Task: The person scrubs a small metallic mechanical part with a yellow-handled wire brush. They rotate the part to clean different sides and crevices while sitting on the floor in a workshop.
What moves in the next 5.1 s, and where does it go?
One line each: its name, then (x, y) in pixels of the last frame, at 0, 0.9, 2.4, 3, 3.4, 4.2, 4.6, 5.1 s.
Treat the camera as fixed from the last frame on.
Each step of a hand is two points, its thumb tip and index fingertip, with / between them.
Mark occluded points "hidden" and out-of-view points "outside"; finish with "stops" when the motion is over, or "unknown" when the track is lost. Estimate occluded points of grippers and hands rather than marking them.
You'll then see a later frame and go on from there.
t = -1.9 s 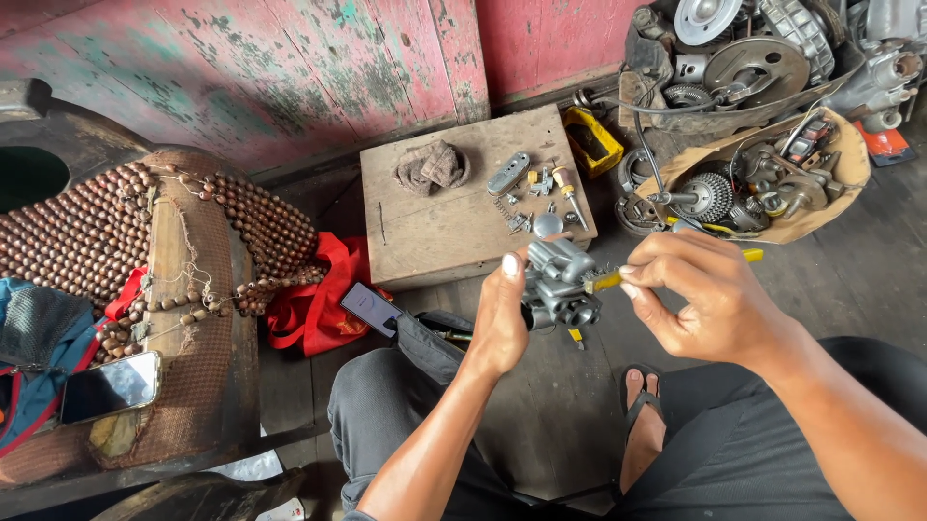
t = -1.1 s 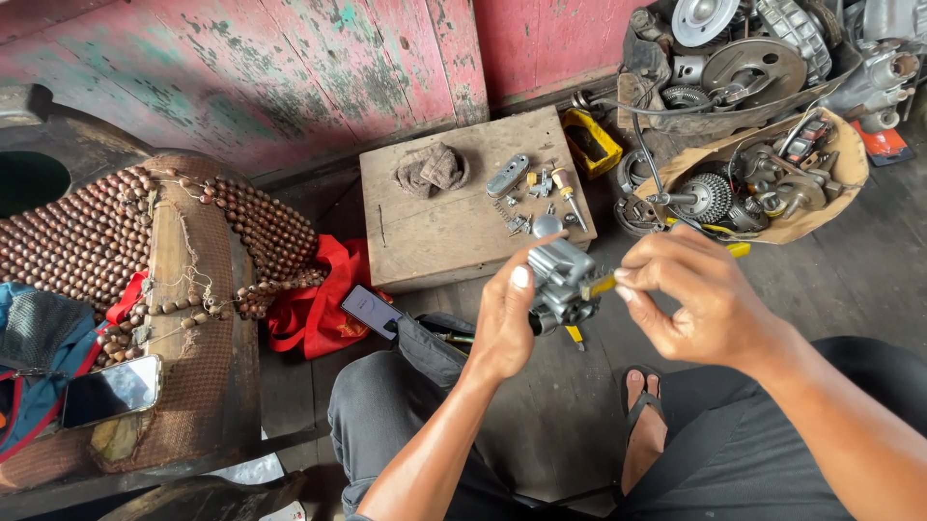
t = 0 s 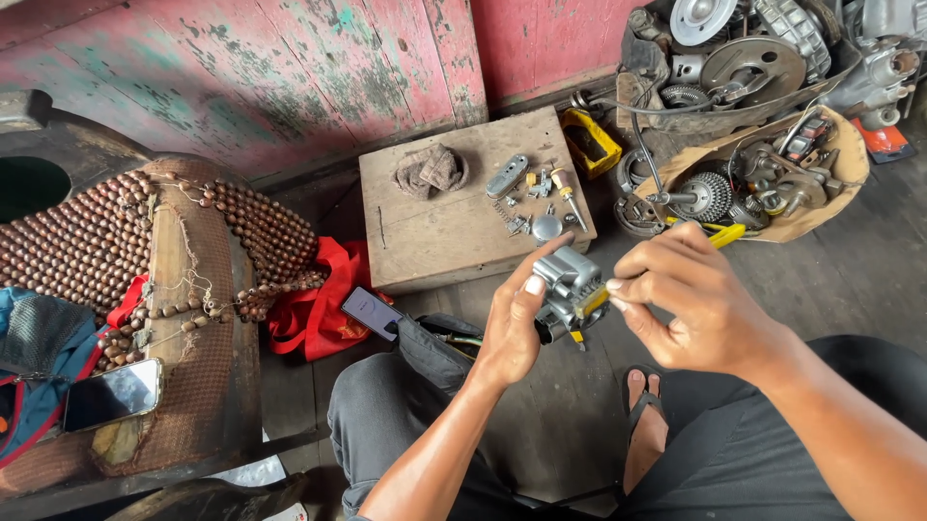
yellow-handled wire brush: (659, 269) (680, 249) (692, 241) (658, 275) (656, 264) (642, 254) (624, 257) (622, 256)
left hand: (537, 276)/(572, 238) (539, 273)/(581, 242) (527, 265)/(583, 259) (521, 258)/(576, 263) (531, 244)/(566, 248) (536, 252)/(565, 256) (541, 251)/(566, 254) (542, 255)/(571, 261)
right hand: (615, 293)/(629, 303) (637, 269)/(651, 278) (639, 247)/(650, 259) (615, 279)/(629, 290) (612, 269)/(614, 270) (604, 247)/(613, 264) (579, 291)/(611, 292) (579, 295)/(617, 293)

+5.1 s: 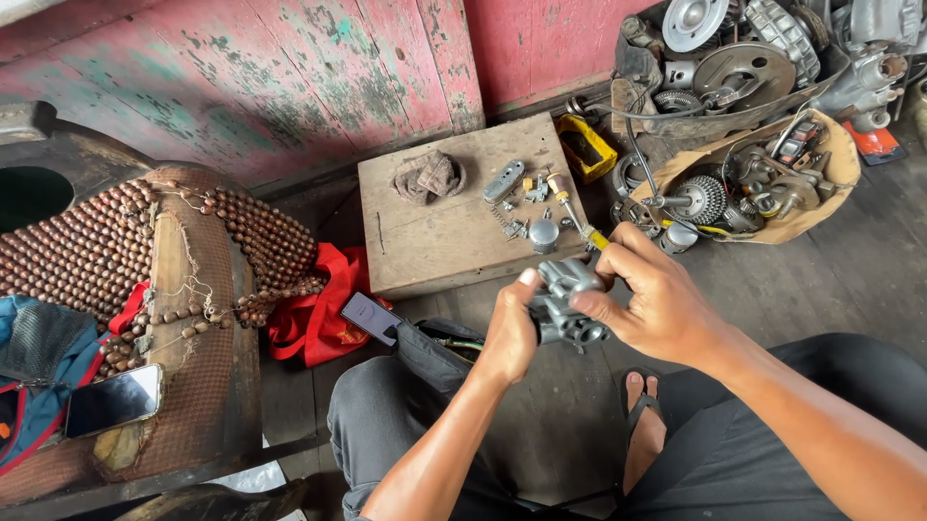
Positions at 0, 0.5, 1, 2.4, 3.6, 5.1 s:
grey metal carburetor body: (568, 302) (565, 309) (566, 297) (559, 285) (533, 271) (534, 271)
yellow-handled wire brush: (616, 258) (614, 265) (649, 257) (637, 265) stops
left hand: (538, 257)/(567, 263) (532, 265)/(567, 274) (529, 281)/(574, 248) (528, 260)/(552, 239) (521, 263)/(519, 232) (527, 268)/(514, 231)
right hand: (574, 296)/(611, 294) (591, 259)/(618, 298) (619, 260)/(610, 272) (615, 268)/(602, 261) (597, 289)/(598, 302) (599, 284)/(606, 302)

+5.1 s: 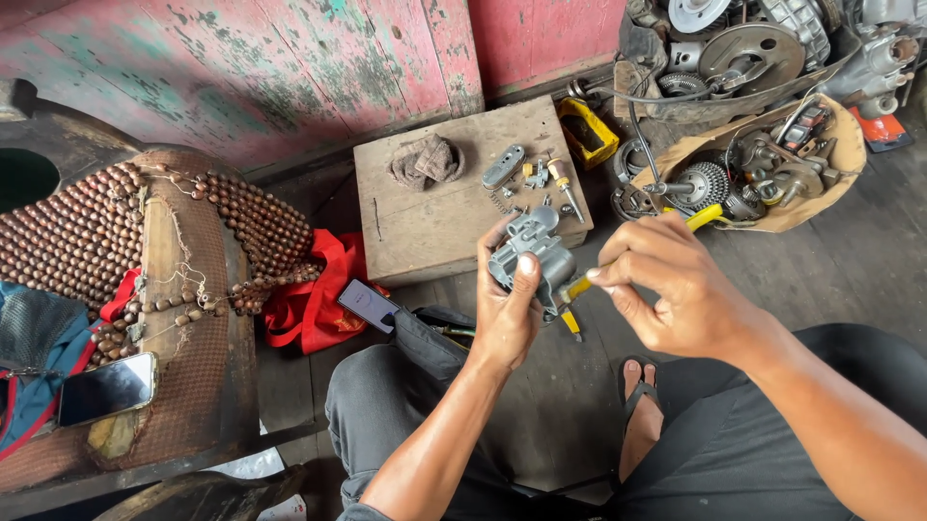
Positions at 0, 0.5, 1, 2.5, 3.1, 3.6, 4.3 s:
grey metal carburetor body: (536, 259) (537, 260) (535, 259) (563, 277) (558, 285) (545, 275) (550, 277)
yellow-handled wire brush: (640, 253) (634, 262) (647, 248) (623, 267) (652, 248) (625, 272) (653, 258)
left hand: (528, 256)/(515, 218) (523, 258)/(511, 222) (524, 258)/(515, 220) (539, 253)/(560, 233) (519, 243)/(562, 233) (515, 237)/(548, 239) (529, 238)/(554, 234)
right hand: (603, 274)/(610, 292) (599, 285)/(603, 304) (613, 267)/(617, 286) (567, 299)/(610, 239) (623, 254)/(649, 217) (595, 284)/(591, 278) (609, 269)/(611, 281)

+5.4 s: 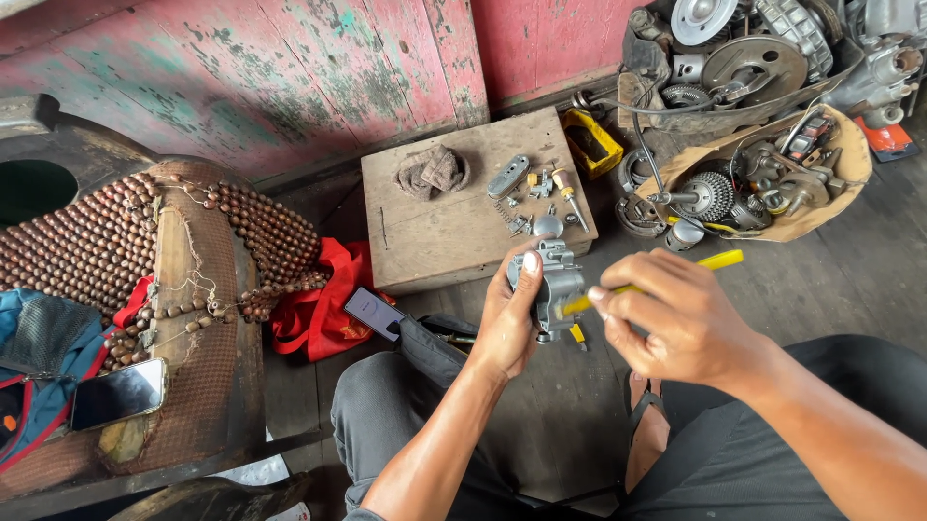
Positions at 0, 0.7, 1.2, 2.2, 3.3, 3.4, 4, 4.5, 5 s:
yellow-handled wire brush: (649, 282) (657, 280) (664, 275) (661, 277) (652, 285) (656, 282) (663, 272) (665, 272) (659, 280)
right hand: (605, 297)/(603, 314) (612, 291)/(609, 310) (615, 281)/(617, 303) (610, 284)/(615, 305) (606, 295)/(608, 314) (611, 287)/(613, 309) (614, 273)/(618, 295) (619, 274)/(625, 296) (613, 284)/(618, 306)

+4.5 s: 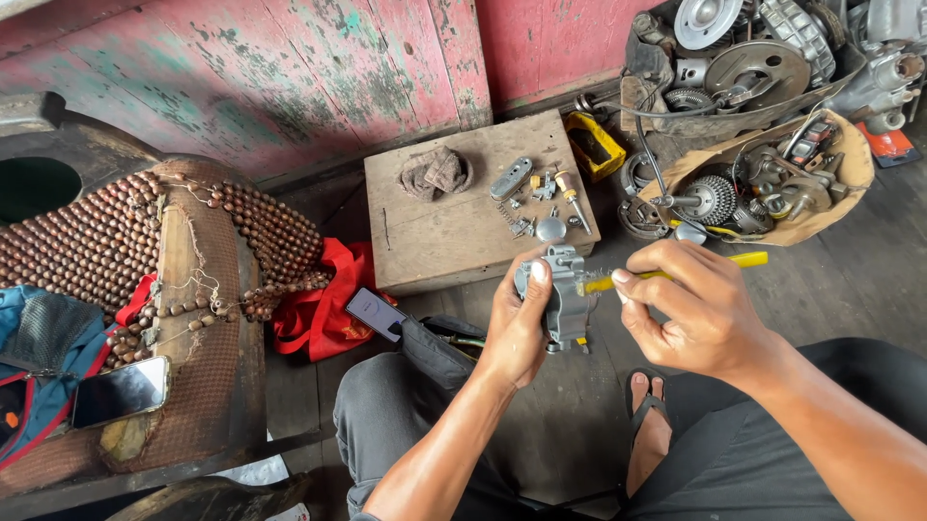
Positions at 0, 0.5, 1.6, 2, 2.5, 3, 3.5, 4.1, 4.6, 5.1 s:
left hand: (540, 260)/(558, 239) (524, 253)/(546, 234) (538, 263)/(559, 243) (536, 265)/(557, 244) (525, 256)/(549, 238) (519, 253)/(546, 235) (521, 257)/(551, 241) (529, 255)/(566, 245) (513, 256)/(550, 249) (520, 260)/(569, 258)
right hand: (624, 276)/(631, 298) (619, 285)/(623, 307) (625, 274)/(634, 290) (625, 274)/(636, 291) (621, 282)/(626, 304) (614, 290)/(619, 312) (621, 282)/(622, 302) (623, 281)/(627, 300) (613, 292)/(616, 312) (619, 287)/(621, 307)

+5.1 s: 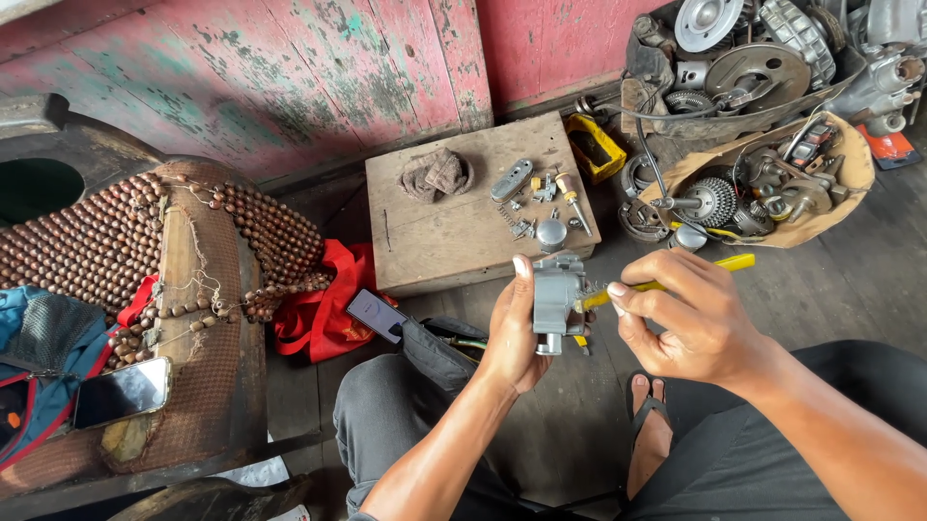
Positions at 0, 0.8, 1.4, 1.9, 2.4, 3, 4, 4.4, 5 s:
grey metal carburetor body: (556, 300) (555, 303) (555, 306) (555, 302) (564, 307) (573, 299) (579, 314) (571, 312) (568, 310)
yellow-handled wire brush: (663, 282) (657, 286) (658, 283) (655, 284) (660, 275) (659, 275) (670, 260) (646, 288) (647, 288)
left hand: (521, 261)/(569, 260) (519, 267)/(569, 268) (521, 263)/(581, 281) (524, 265)/(577, 270) (535, 273)/(585, 292) (534, 272)/(575, 282) (543, 263)/(595, 272) (540, 265)/(588, 273) (539, 261)/(585, 268)
right hand: (620, 289)/(621, 308) (616, 294)/(617, 314) (617, 289)/(616, 306) (614, 291)/(613, 308) (618, 282)/(619, 297) (612, 292)/(620, 305) (624, 284)/(629, 301) (608, 313)/(612, 334) (604, 313)/(610, 331)

